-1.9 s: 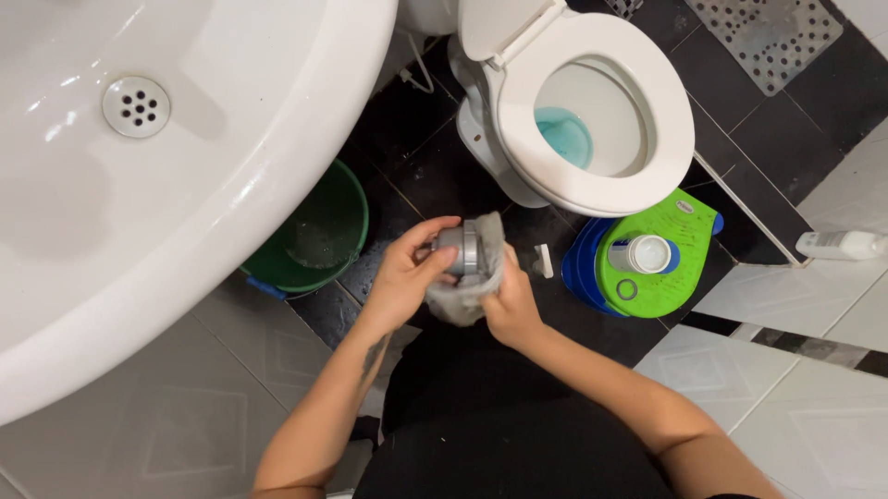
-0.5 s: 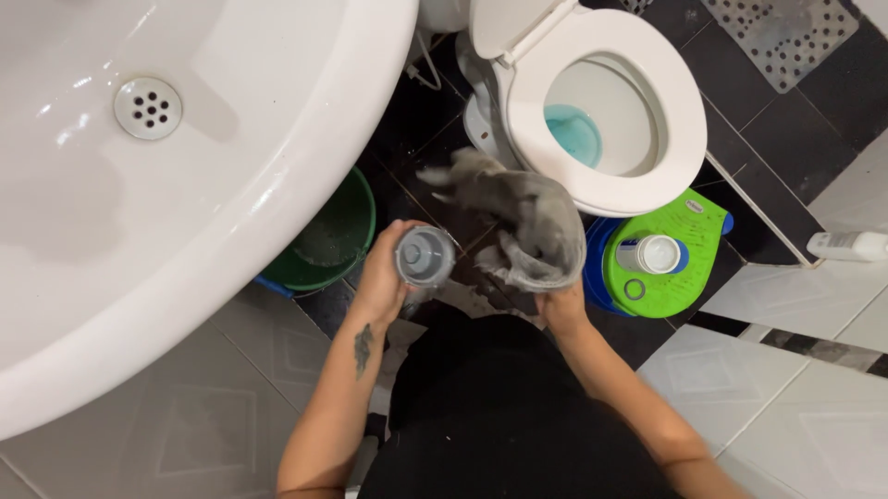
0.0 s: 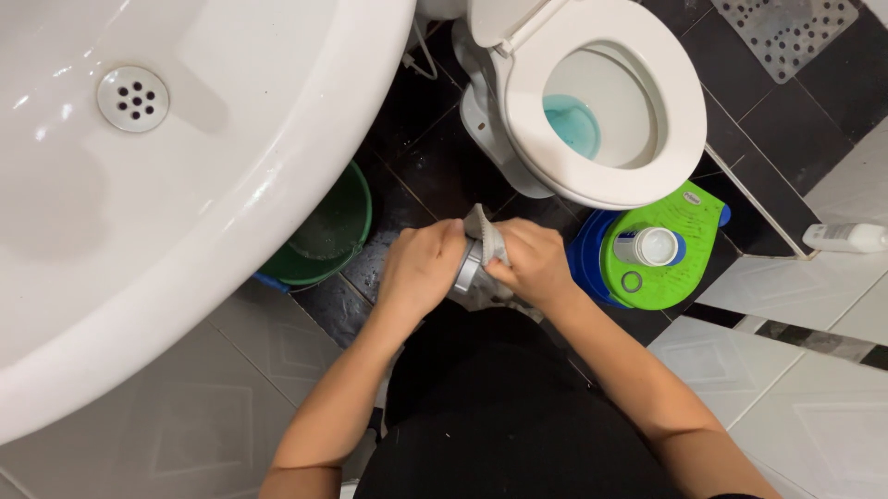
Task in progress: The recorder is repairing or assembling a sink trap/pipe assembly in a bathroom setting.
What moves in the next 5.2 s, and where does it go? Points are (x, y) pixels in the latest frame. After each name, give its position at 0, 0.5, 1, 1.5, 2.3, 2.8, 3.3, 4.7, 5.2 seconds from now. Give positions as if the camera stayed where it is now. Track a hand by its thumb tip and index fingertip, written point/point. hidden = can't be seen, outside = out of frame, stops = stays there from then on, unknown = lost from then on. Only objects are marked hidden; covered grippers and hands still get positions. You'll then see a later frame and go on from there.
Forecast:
gray plastic sink trap cup: (463, 265) (468, 257) (427, 232) (386, 221) (406, 228) (418, 232) (458, 245) (456, 255) (469, 248)
gray cleaning rag: (484, 263) (474, 290) (479, 292) (480, 244) (402, 217) (465, 241) (477, 254) (493, 219) (458, 305)
left hand: (455, 219)/(457, 254) (453, 227)/(462, 223) (403, 209)/(434, 201) (365, 183)/(404, 201) (271, 206)/(300, 185) (388, 200)/(419, 201) (438, 208)/(450, 232) (459, 219)/(445, 236) (457, 237)/(459, 215)
right hand: (479, 256)/(485, 231) (475, 249)/(465, 247) (483, 288)/(469, 287) (507, 238)/(485, 238) (458, 243)/(458, 240) (492, 226)/(486, 205) (471, 235)/(472, 216) (473, 236)/(489, 228) (465, 238)/(450, 243)

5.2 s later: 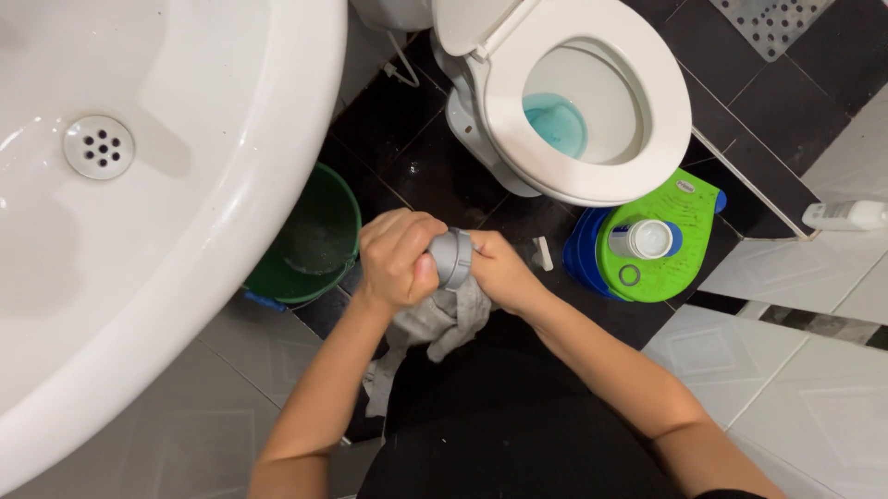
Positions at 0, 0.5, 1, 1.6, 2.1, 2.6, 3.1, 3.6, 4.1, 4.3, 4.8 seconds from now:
gray plastic sink trap cup: (448, 258) (432, 253) (451, 245) (436, 241) (455, 249) (437, 220) (443, 233) (453, 241) (465, 243) (465, 247) (464, 256)
gray cleaning rag: (447, 313) (470, 207) (446, 309) (463, 260) (461, 332) (485, 264) (483, 268) (497, 254) (490, 256) (489, 257) (484, 273)
left hand: (434, 248)/(438, 225) (429, 208)/(425, 235) (442, 238)/(439, 215) (429, 213)/(434, 213) (452, 245)/(454, 214) (398, 212)/(428, 177) (413, 236)/(430, 195) (457, 267)/(456, 223) (467, 265)/(465, 228) (461, 256)/(463, 225) (443, 233)/(457, 230)
right hand: (450, 246)/(436, 252) (452, 237)/(463, 223) (448, 246)/(436, 253) (455, 231)/(472, 232) (453, 255)/(436, 260) (511, 242)/(488, 230) (489, 236)/(478, 219) (495, 241)/(488, 218) (482, 237)/(490, 226) (480, 242)/(476, 215) (477, 247)/(473, 229)

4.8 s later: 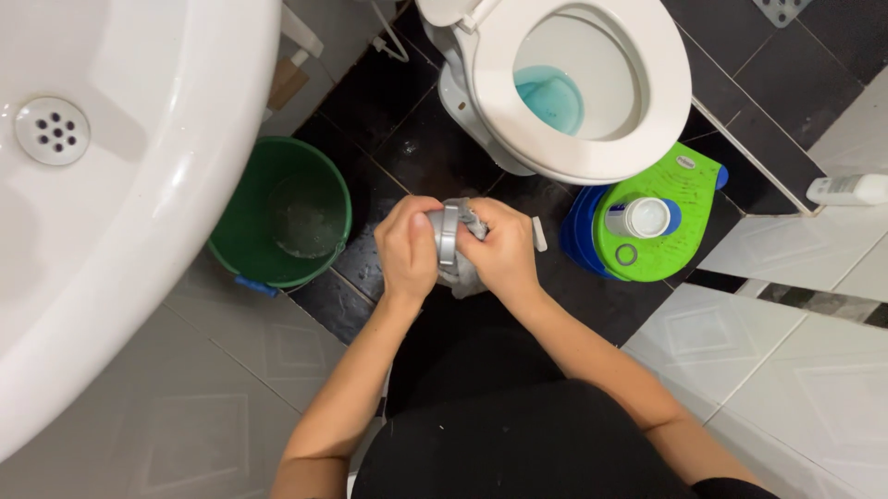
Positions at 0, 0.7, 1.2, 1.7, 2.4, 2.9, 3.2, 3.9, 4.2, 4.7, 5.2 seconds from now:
gray plastic sink trap cup: (444, 236) (446, 231) (448, 238) (443, 269) (471, 264) (583, 269) (596, 243) (613, 242) (634, 265) stops
gray cleaning rag: (466, 254) (472, 246) (472, 237) (466, 225) (514, 258) (591, 296) (589, 263) (607, 279) (620, 295) (601, 294) (581, 264)
gray ring gasket: (626, 255) (626, 255) (626, 255) (626, 255) (626, 255) (626, 255) (626, 255) (638, 260) (647, 275) (622, 257) (572, 263)
left hand: (421, 212)/(437, 209) (431, 196)/(419, 177) (427, 218)/(444, 216) (449, 246)/(441, 273) (466, 261)/(476, 235) (589, 284)/(594, 246) (594, 254)/(607, 223) (615, 251)/(618, 221) (634, 255)/(621, 221) (593, 272)/(595, 276) (534, 266)/(540, 265)
right hand: (459, 227)/(454, 208) (467, 222)/(471, 206) (463, 228)/(467, 213) (457, 250)/(462, 246) (545, 255)/(545, 253) (618, 273)/(617, 278) (615, 249)/(606, 264) (625, 273)/(619, 275) (638, 295)/(632, 297) (616, 293)/(610, 288) (638, 271)/(600, 255)

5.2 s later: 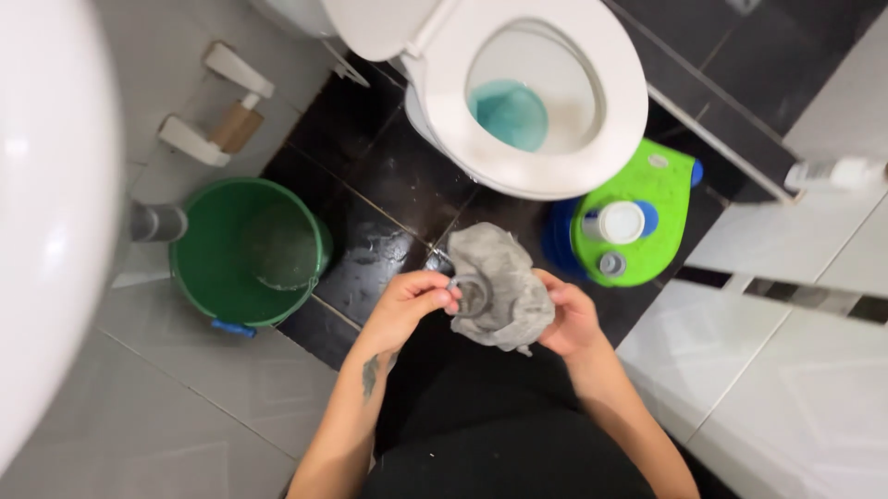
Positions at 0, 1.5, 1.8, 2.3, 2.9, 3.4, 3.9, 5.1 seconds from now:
gray cleaning rag: (497, 287) (434, 269) (424, 295) (425, 277) (433, 280) (430, 278) (433, 263) (442, 260)
gray ring gasket: (470, 294) (402, 291) (395, 293) (401, 288) hidden hidden hidden (392, 229)
left hand: (449, 294)/(457, 292) (402, 285)/(401, 288) (381, 286)/(389, 293) (399, 277)/(401, 293) (408, 291)/(405, 301) (363, 250)/(392, 264) (411, 264)/(419, 292) (395, 256)/(395, 237)
right hand: (554, 289)/(516, 275) (443, 281)/(440, 258) (428, 285)/(438, 259) (423, 287)/(429, 263) (436, 297)/(430, 269) (425, 273)/(439, 253) (438, 279)/(434, 245) (453, 249)/(455, 230)

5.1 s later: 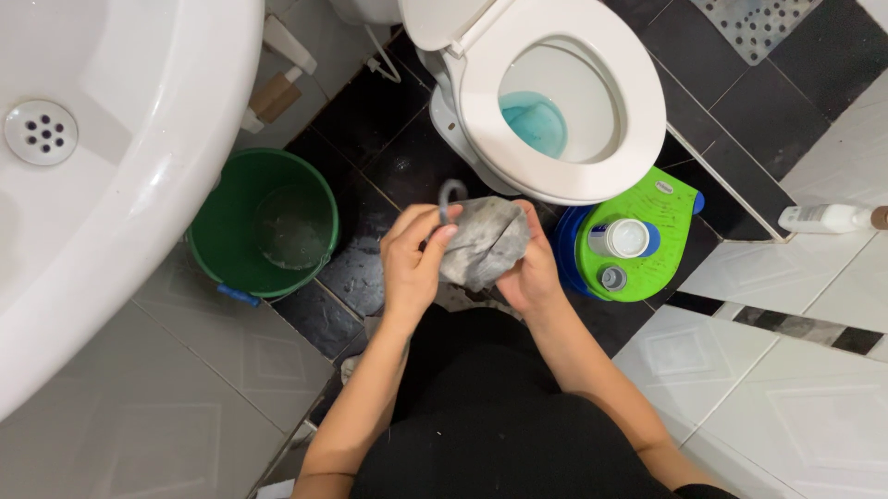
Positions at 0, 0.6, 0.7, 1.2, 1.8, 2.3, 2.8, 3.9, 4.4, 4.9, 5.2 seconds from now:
gray plastic sink trap cup: (612, 277) (612, 277) (612, 277) (612, 277) (612, 277) (611, 268) (549, 264) (520, 263) stops
gray cleaning rag: (484, 243) (477, 252) (471, 253) (448, 276) (441, 267) (443, 257) stops
gray ring gasket: (452, 201) (475, 227) (471, 226) (443, 226) (462, 270) (509, 275) (535, 268) (526, 258) stops
left hand: (452, 226)/(453, 209) (463, 238)/(458, 224) (463, 238)/(458, 229) (429, 238)/(430, 229) (457, 274)/(457, 263) (498, 270)/(503, 266) (523, 261)/(528, 259) (516, 256)/(510, 249) (524, 252)/(523, 242) (519, 258)/(509, 252) (517, 252)/(516, 246)
right hand: (504, 229)/(507, 211) (498, 237)/(495, 213) (494, 243)/(493, 219) (479, 250)/(469, 236) (460, 267)/(464, 253) (590, 269)/(640, 261) (540, 272)/(575, 238) (503, 281)/(560, 228) (501, 281)/(554, 228) stops

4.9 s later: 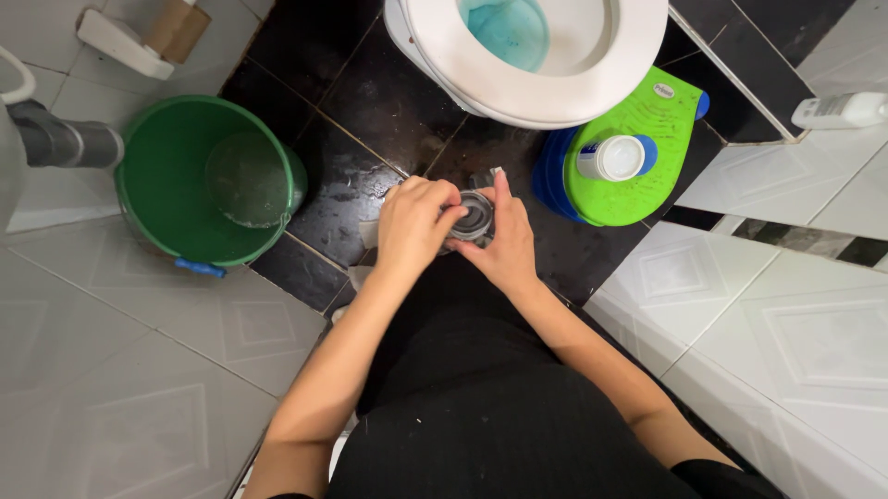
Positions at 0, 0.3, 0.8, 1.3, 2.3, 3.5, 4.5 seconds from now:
gray plastic sink trap cup: (472, 218) (471, 217) (470, 217) (465, 215) (465, 222) (453, 220) (462, 228)
gray ring gasket: (472, 215) (470, 214) (470, 214) (464, 213) (464, 220) (453, 216) (460, 225)
left hand: (465, 213)/(452, 207) (462, 207)/(458, 200) (458, 210)/(457, 198) (447, 210)/(456, 191) (450, 221)/(456, 186) (444, 202)/(449, 187) (444, 210)/(459, 202)
right hand: (450, 242)/(504, 173) (454, 241)/(504, 171) (448, 243)/(504, 169) (449, 251)/(488, 173) (468, 209)/(466, 195) (467, 203)/(466, 187) (464, 211)/(465, 204)

